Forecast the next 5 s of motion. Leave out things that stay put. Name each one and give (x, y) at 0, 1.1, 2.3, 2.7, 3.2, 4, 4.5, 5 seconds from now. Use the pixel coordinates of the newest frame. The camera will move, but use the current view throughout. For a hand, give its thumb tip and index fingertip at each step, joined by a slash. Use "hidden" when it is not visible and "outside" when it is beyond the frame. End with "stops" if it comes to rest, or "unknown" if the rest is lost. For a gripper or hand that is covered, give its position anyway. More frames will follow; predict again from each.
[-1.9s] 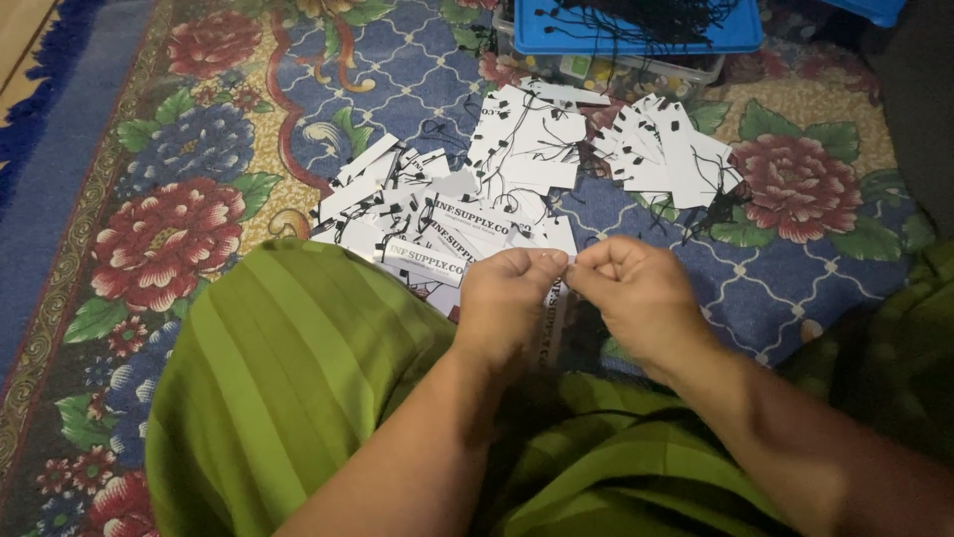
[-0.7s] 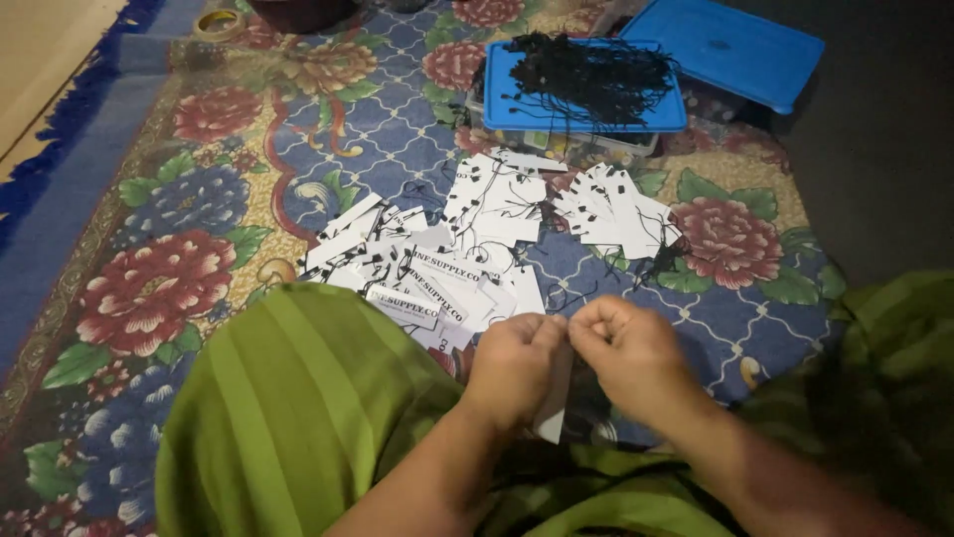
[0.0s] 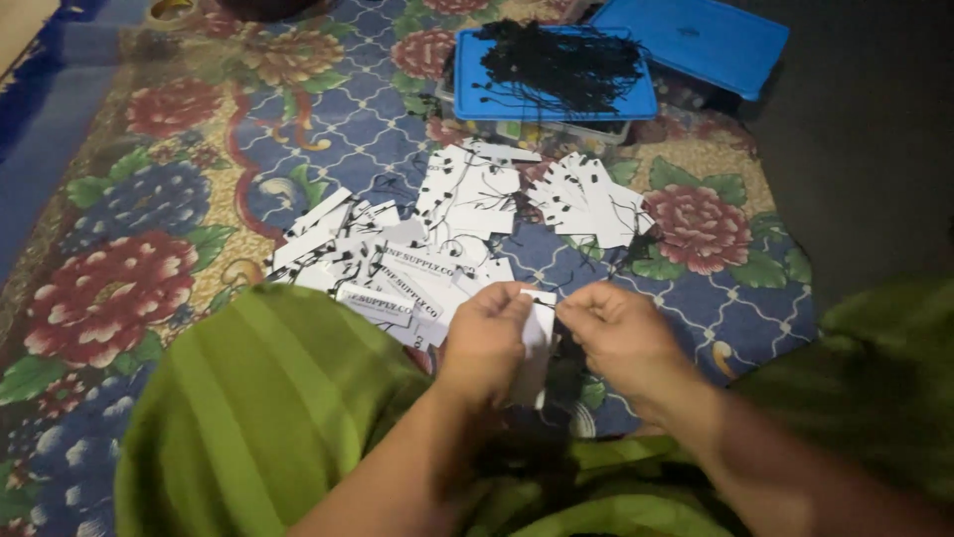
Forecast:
white paper tag with black string: (535, 348) (539, 334) (524, 322) (533, 372) (539, 347) (452, 255) (456, 238) (456, 238)
white paper tag with black string: (607, 210) (607, 210) (607, 210) (607, 210) (607, 210) (596, 240) (569, 251) (537, 340)
left hand: (519, 296)/(535, 295) (538, 300)/(545, 314) (527, 325)/(520, 323) (513, 324)/(523, 330) (534, 313)/(542, 314) (470, 306)/(439, 276) (505, 319)/(495, 304) (532, 345)/(539, 341)
right hand: (562, 309)/(560, 315) (556, 317)/(552, 321) (537, 328)/(534, 326) (531, 332)/(525, 326) (558, 315)/(548, 312) (598, 277)/(624, 258) (574, 305)/(584, 306) (545, 343)/(546, 301)

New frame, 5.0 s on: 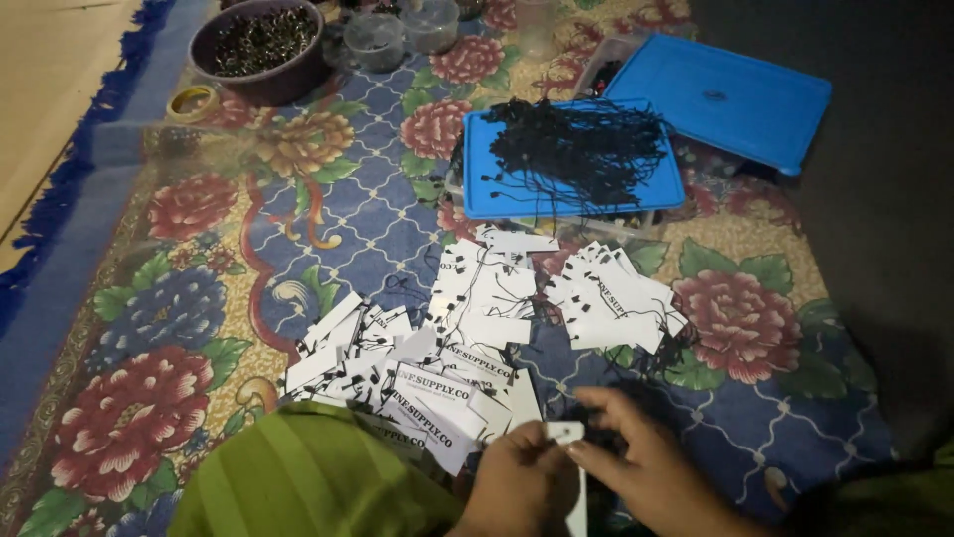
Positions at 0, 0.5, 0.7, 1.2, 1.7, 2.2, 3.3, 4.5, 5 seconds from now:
white paper tag with black string: (571, 474) (551, 467) (552, 468) (552, 417) (544, 445) (535, 452) (554, 427) (513, 422) (568, 378)
left hand: (565, 454)/(573, 448) (544, 436)/(540, 444) (548, 444)/(555, 435) (547, 405)/(556, 406) (540, 409)/(546, 392) (543, 406)/(536, 410) (558, 405)/(557, 398) (541, 415)/(559, 395) (547, 389)/(554, 385)
right hand: (580, 455)/(578, 399) (587, 441)/(576, 444) (592, 442)/(589, 455) (578, 402)/(571, 414) (567, 403)/(556, 408) (559, 407)/(566, 409) (566, 396)/(567, 390) (563, 411)/(560, 412) (588, 405)/(583, 410)

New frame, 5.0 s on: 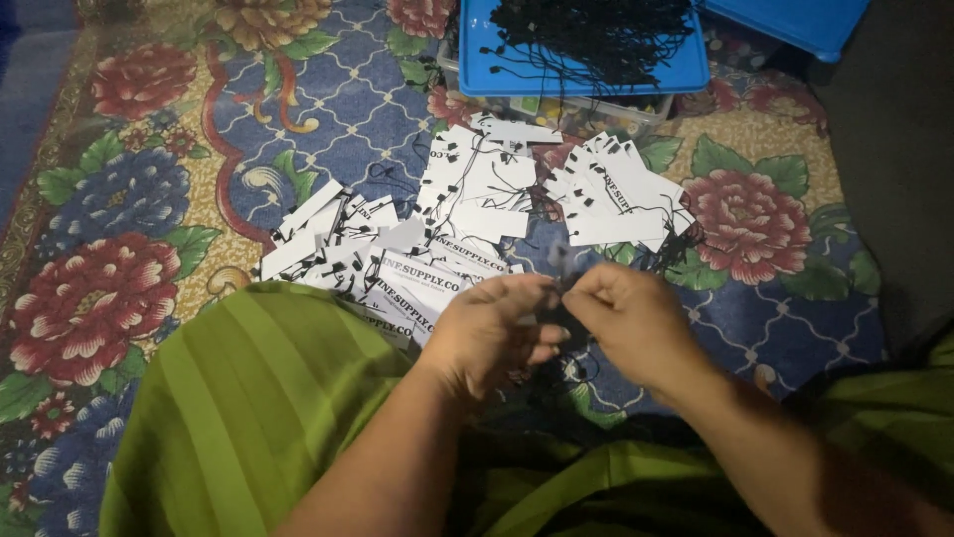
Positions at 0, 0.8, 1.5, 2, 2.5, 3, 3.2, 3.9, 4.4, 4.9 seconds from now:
white paper tag with black string: (558, 273) (502, 265) (536, 286) (545, 293) (601, 343) (548, 341) (536, 347) (548, 358) (566, 352) (541, 345)
left hand: (534, 286)/(542, 284) (515, 287)/(519, 286) (515, 296)/(521, 297) (545, 305)/(543, 312) (555, 306)/(557, 310) (536, 285)/(543, 298) (548, 287)/(554, 298) (536, 294)/(537, 294) (536, 289)/(552, 308) (535, 291)/(537, 299)
right hand: (576, 303)/(570, 308) (602, 286)/(594, 291) (580, 304)/(571, 301) (564, 319)/(553, 289) (581, 300)/(573, 305) (568, 301)/(561, 301) (572, 305)/(564, 302) (559, 308)/(555, 313) (557, 301)/(541, 309) (568, 300)/(560, 307)

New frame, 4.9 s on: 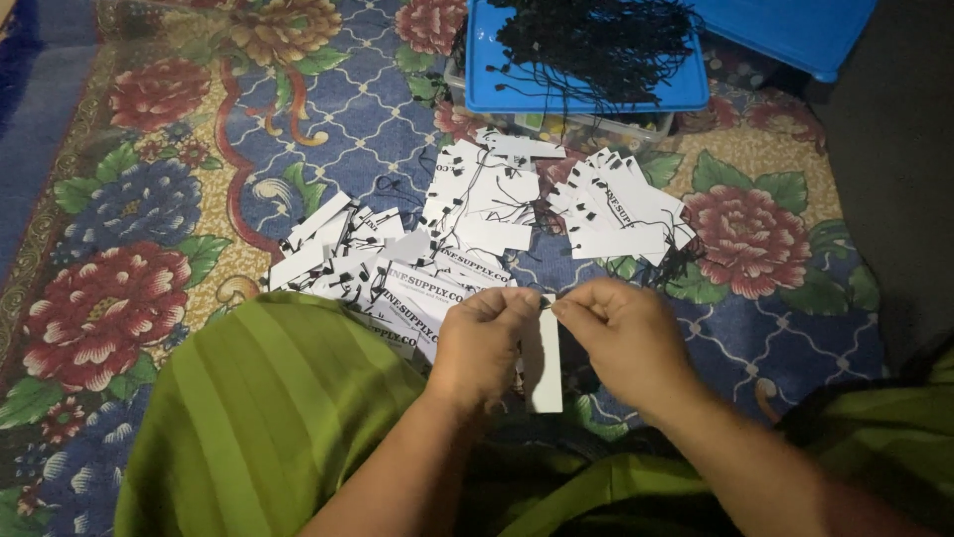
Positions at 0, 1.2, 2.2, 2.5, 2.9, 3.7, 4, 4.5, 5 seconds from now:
white paper tag with black string: (544, 355) (551, 361) (535, 353) (530, 372) (528, 370) (547, 389) (558, 387) (548, 366) (562, 357)
left hand: (538, 301)/(540, 309) (536, 302)/(539, 327) (527, 294)/(538, 295) (547, 285)/(551, 317) (535, 295)/(540, 313) (528, 315)/(541, 322) (532, 303)/(540, 316) (545, 303)/(552, 294) (544, 309)/(547, 320)
right hand: (571, 311)/(562, 317) (561, 317)/(547, 323) (564, 315)/(551, 320) (547, 318)/(542, 325) (559, 328)/(556, 329) (545, 327)/(542, 311) (550, 320)/(547, 313) (571, 316)/(562, 324) (566, 301)/(556, 306)

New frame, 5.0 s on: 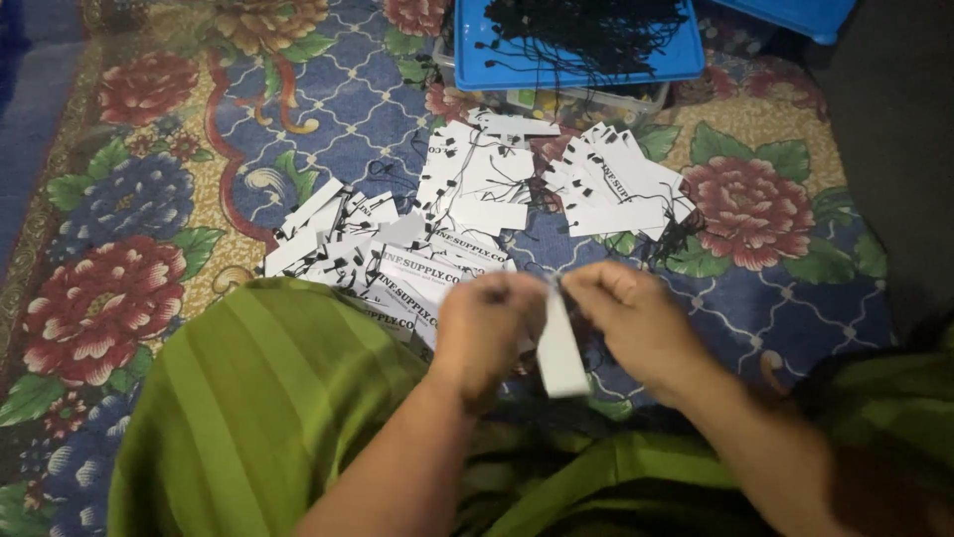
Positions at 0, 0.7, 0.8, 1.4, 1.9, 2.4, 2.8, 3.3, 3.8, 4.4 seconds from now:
white paper tag with black string: (559, 340) (450, 274) (463, 253) stops
white paper tag with black string: (614, 218) (604, 251) (594, 260) (578, 300) (637, 277) (600, 303) (586, 321) (577, 322) (588, 297) (544, 297)
left hand: (546, 296)/(550, 307) (506, 295)/(494, 262) (522, 299)/(496, 248) (552, 311)/(551, 325) (534, 279)/(546, 296) (551, 318)/(556, 330) (544, 322)/(548, 319) (543, 292)/(546, 301) (521, 274)/(520, 279) (484, 275)/(491, 274)
right hand: (568, 288)/(558, 293) (637, 271)/(638, 252) (638, 273)/(636, 271) (581, 316)/(566, 301) (643, 243)/(625, 233) (617, 262)/(608, 264) (587, 279)/(586, 285) (568, 309)/(558, 304) (595, 294)/(563, 293) (533, 342)/(516, 335)

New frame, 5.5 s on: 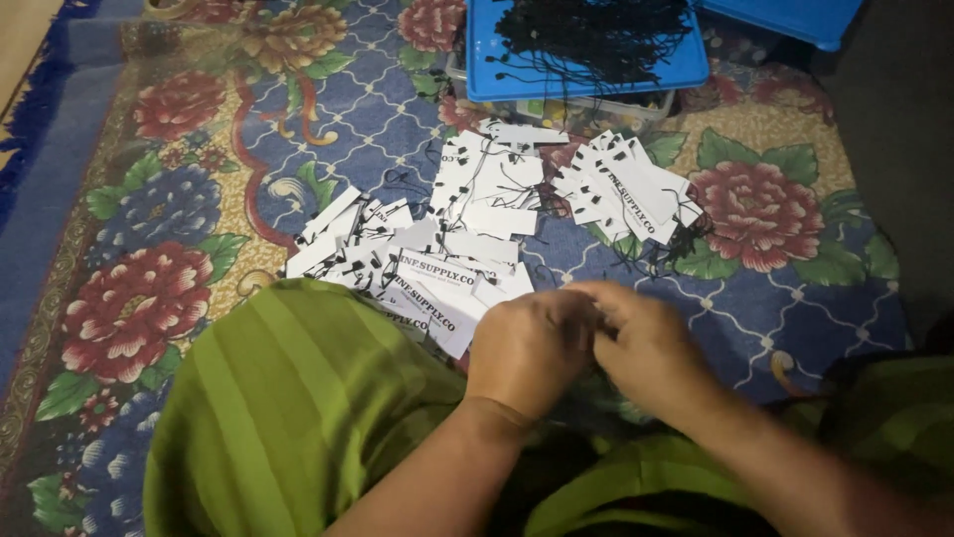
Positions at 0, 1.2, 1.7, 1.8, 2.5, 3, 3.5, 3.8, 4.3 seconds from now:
white paper tag with black string: hidden (591, 383) (569, 349) (568, 345) (553, 335) (549, 346) (547, 347) (549, 362) (547, 349)
left hand: (592, 329)/(574, 326) (566, 316)/(566, 305) (548, 297)/(548, 296) (569, 310)/(558, 303) (563, 313)/(567, 318) (543, 294)/(556, 313) (553, 303)/(547, 295) (571, 310)/(574, 331) (559, 303)/(557, 313)
right hand: (588, 337)/(560, 289) (571, 328)/(564, 325) (581, 325)/(573, 315) (586, 321)/(577, 324) (577, 328)/(572, 332) (572, 317)/(564, 316) (578, 314)/(564, 322) (571, 328)/(560, 333) (578, 318)/(569, 317)

